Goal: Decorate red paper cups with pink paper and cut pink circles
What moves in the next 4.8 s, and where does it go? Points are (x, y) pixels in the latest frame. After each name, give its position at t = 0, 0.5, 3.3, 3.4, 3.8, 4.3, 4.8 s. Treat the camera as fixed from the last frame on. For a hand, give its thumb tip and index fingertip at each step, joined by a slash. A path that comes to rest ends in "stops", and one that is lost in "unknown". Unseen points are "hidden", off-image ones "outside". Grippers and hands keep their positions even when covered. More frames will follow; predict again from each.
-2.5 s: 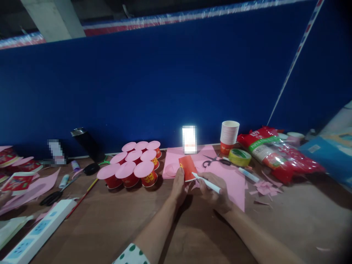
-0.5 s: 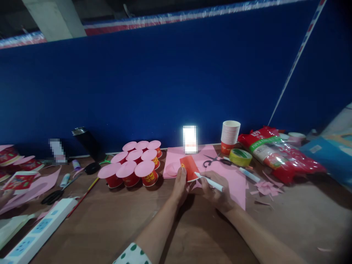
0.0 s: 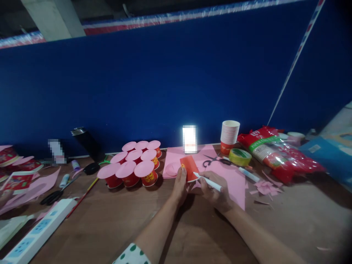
white marker pen: (208, 182) (208, 181) (210, 172) (211, 172) (213, 172) (210, 174) (204, 175)
right hand: (202, 179)/(199, 177) (203, 177)/(200, 176) (204, 175)/(204, 168) (204, 176)/(204, 168) (206, 174)/(206, 167) (201, 172)/(202, 171) (198, 178)/(198, 170)

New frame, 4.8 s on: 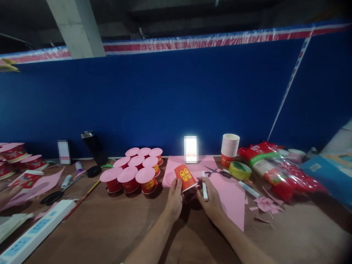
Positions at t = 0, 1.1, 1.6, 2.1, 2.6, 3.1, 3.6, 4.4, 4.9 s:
white marker pen: (204, 186) (202, 189) (202, 189) (202, 189) (201, 189) (201, 189) (200, 191) (201, 196) (200, 197)
right hand: (198, 188)/(198, 180) (193, 188)/(194, 182) (193, 189)/(193, 183) (195, 187)/(194, 183) (195, 188)/(194, 184) (195, 188)/(193, 184) (194, 190)/(192, 185) (196, 194)/(193, 191) (195, 194)/(193, 195)

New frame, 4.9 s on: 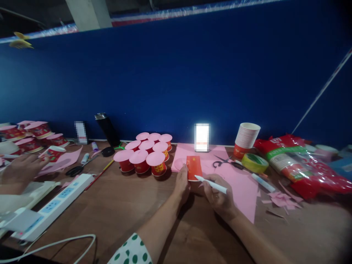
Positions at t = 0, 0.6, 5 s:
white marker pen: (212, 185) (211, 185) (221, 177)
right hand: (206, 181)/(203, 181) (205, 182)/(203, 183) (214, 174)/(213, 174)

